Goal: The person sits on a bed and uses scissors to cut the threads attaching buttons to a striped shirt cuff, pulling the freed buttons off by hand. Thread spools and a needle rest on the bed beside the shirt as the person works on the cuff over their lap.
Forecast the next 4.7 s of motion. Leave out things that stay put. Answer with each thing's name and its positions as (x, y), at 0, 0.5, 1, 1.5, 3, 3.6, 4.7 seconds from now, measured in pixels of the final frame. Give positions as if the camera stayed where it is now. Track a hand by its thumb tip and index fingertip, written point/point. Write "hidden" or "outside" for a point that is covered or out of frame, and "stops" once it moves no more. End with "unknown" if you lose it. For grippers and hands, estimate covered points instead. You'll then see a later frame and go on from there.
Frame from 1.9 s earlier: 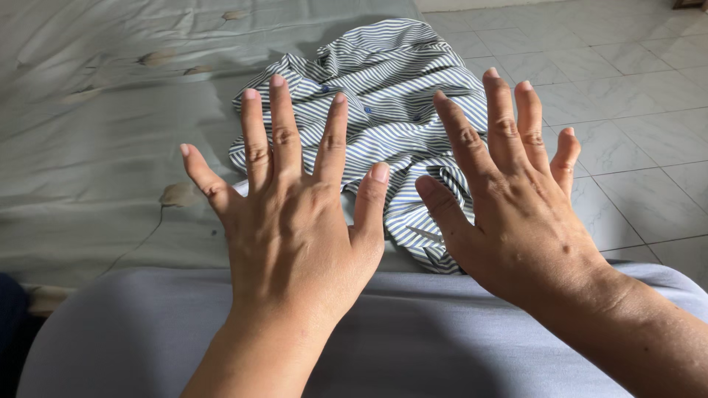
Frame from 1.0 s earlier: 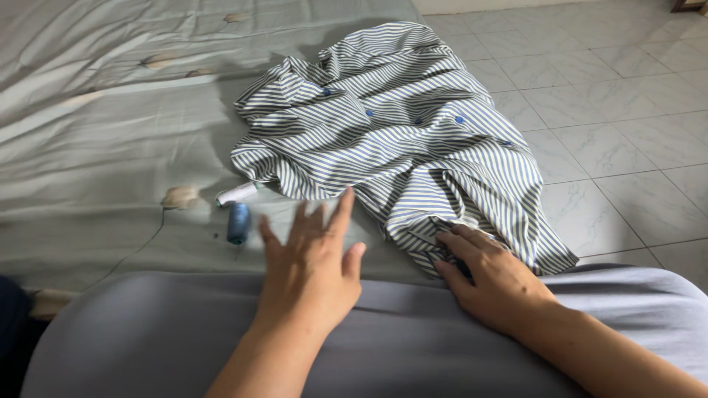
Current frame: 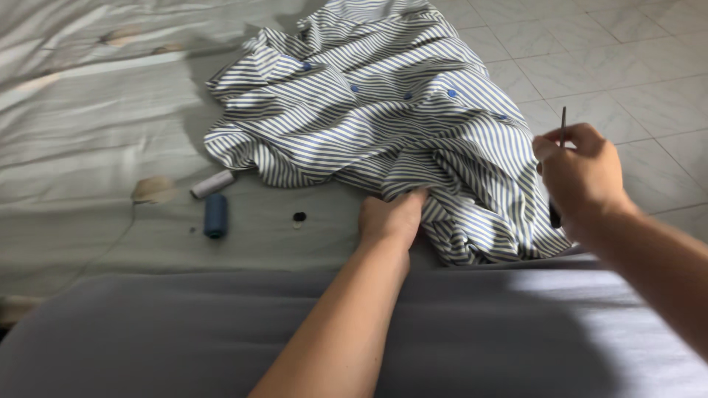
blue and white striped shirt: (393, 122) (420, 133) (417, 133) (435, 134) (452, 144) (459, 173) (496, 191)
black-handled scissors: (559, 166) (574, 156) (561, 166) (612, 234) outside outside outside
left hand: (421, 191)/(390, 206) (404, 239)/(381, 221) (373, 266)/(354, 233) (424, 199)/(434, 151) (628, 161)/(609, 186) (549, 246)/(538, 255) (455, 223)/(480, 217)
right hand: (540, 143)/(545, 143) (543, 131)/(537, 129) (516, 151)/(521, 158) (517, 174)/(513, 185) (660, 161)/(605, 198) (558, 256)/(546, 293) (546, 252)/(542, 269)

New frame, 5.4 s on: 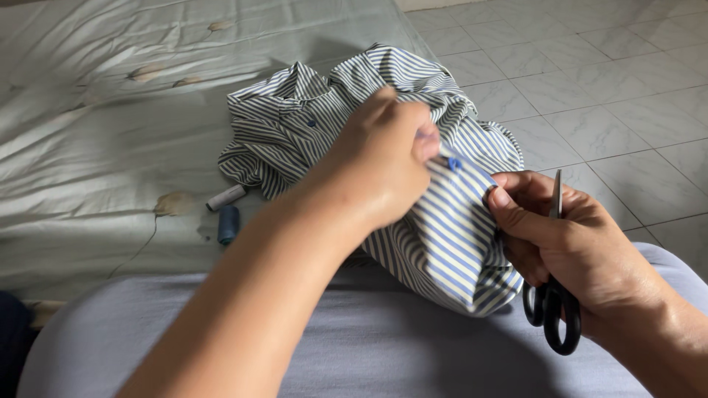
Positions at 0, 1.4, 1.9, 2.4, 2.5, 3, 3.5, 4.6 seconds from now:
blue and white striped shirt: (420, 171) (385, 156) (386, 154) (385, 156) (383, 153) (404, 149) (403, 167) (381, 145)
black-handled scissors: (553, 265) (524, 296) (504, 312) (507, 309) (518, 297) (564, 246) (609, 209) (543, 385)
left hand: (425, 141)/(424, 146) (428, 152)/(448, 211) (423, 182)/(427, 193) (415, 189)/(422, 195) (418, 186)/(417, 195) (458, 167)/(456, 176) (451, 136)/(440, 154) (472, 174)/(476, 191)
right hand: (496, 198)/(485, 201) (468, 209)/(457, 214) (444, 232)/(427, 224) (445, 232)/(436, 227) (449, 230)/(450, 220) (485, 185)/(476, 183) (538, 144)/(539, 145) (495, 184)/(474, 193)

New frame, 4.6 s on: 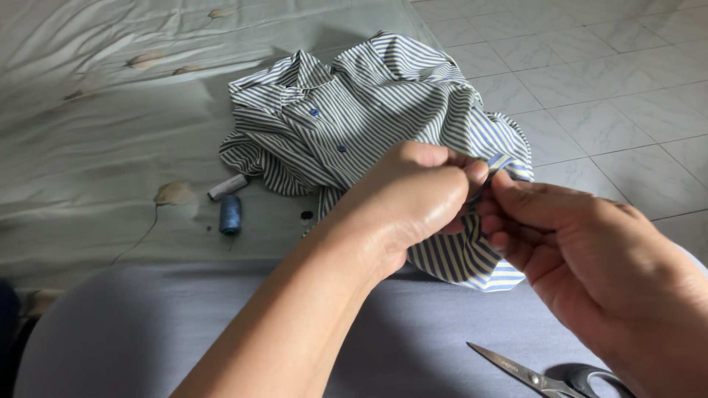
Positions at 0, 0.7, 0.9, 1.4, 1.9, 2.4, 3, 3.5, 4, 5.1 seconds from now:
blue and white striped shirt: (393, 138) (399, 133) (400, 134) (394, 131) (395, 126) (394, 128) (392, 132) (386, 130) (384, 127) (404, 130)
left hand: (486, 169)/(489, 187) (472, 176)/(457, 175) (474, 169)/(466, 184) (466, 180)/(446, 183) (455, 175)/(448, 169) (457, 165)/(464, 157) (479, 158)/(477, 152) (480, 175)/(481, 147) (479, 160)/(470, 126) (394, 192)/(430, 178)
right hand: (509, 180)/(487, 189) (490, 190)/(466, 196) (484, 188)/(467, 194) (483, 188)/(465, 192) (476, 187)/(474, 174) (491, 174)/(476, 165) (501, 165)/(482, 158) (507, 164)/(479, 157) (497, 170)/(492, 159) (476, 275)/(497, 229)

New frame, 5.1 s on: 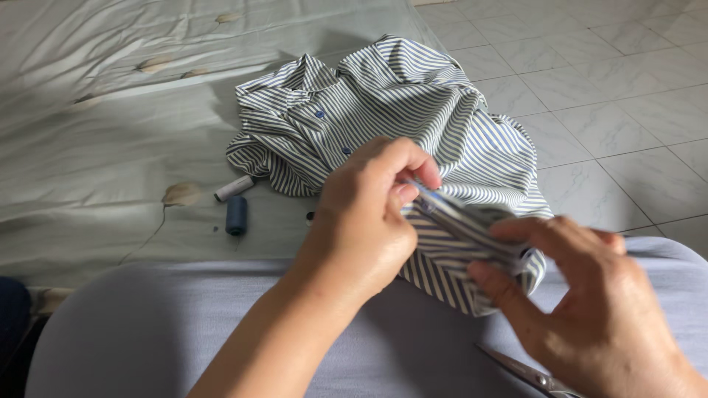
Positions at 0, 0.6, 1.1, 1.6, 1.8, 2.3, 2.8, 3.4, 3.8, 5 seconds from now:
blue and white striped shirt: (404, 135) (418, 167) (409, 167) (404, 149) (395, 158) (396, 165) (396, 171) (395, 175) (397, 171) (406, 175)
left hand: (393, 197)/(429, 182) (422, 123)/(439, 120) (481, 170)/(445, 146) (432, 229)/(440, 170) (487, 216)/(461, 196) (468, 231)/(448, 227) (466, 250)/(469, 258) (472, 245)/(474, 247) (465, 240)/(469, 246) (467, 248)/(452, 275)
right hand: (477, 278)/(496, 232) (508, 165)/(495, 124) (502, 151)/(486, 140) (521, 97)/(503, 101) (498, 124)/(484, 126) (485, 228)/(478, 209) (487, 255)/(489, 232) (490, 247)/(491, 228) (485, 250)/(486, 242) (491, 261)/(486, 245)

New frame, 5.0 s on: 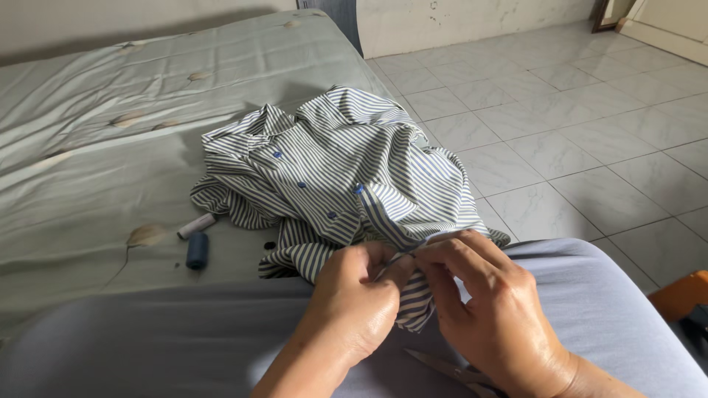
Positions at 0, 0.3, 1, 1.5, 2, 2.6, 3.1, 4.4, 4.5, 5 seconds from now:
blue and white striped shirt: (354, 196) (352, 195) (346, 192) (344, 189) (342, 187) (344, 191) (366, 185) (386, 216) (384, 216) (375, 214)
left hand: (413, 258)/(403, 285) (411, 252)/(409, 252) (416, 235)/(417, 224) (410, 233)/(406, 226) (429, 244)/(405, 254) (426, 251)/(419, 258) (390, 209)/(375, 230) (446, 129)/(446, 111) (449, 129)/(441, 98) (446, 132)/(432, 114)
right hand: (431, 268)/(423, 253) (446, 262)/(432, 251) (430, 232)/(429, 226) (439, 233)/(433, 226) (439, 242)/(441, 241) (462, 226)/(457, 224) (550, 198)/(538, 192) (494, 160)/(476, 159) (502, 153)/(484, 152) (485, 160)/(498, 136)

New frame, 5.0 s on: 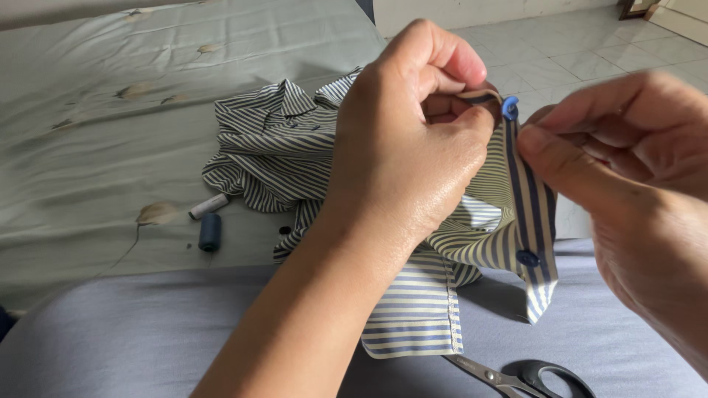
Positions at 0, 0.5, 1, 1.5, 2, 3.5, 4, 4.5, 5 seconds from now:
blue and white striped shirt: (398, 199) (377, 195) (371, 195) (371, 198) (365, 194) (361, 194) (354, 192) (347, 193) (344, 192)
black-handled scissors: (507, 380) (507, 380) (507, 380) (507, 380) (515, 389) (590, 250) (587, 241) (546, 249) (533, 253)
left hand: (488, 108)/(474, 86) (500, 152)/(478, 163) (482, 170)/(478, 157) (474, 171)/(464, 185) (447, 153)/(445, 176) (500, 170)/(507, 158) (488, 164)/(491, 161) (477, 164)/(471, 171) (457, 173)/(434, 141)
right hand: (527, 142)/(544, 116) (515, 149)/(496, 140) (514, 147)/(492, 153) (492, 178)/(478, 169) (558, 380)/(557, 363) outside/(645, 358) (703, 266)/(607, 352) (656, 240)/(567, 353) (633, 241)/(544, 367)

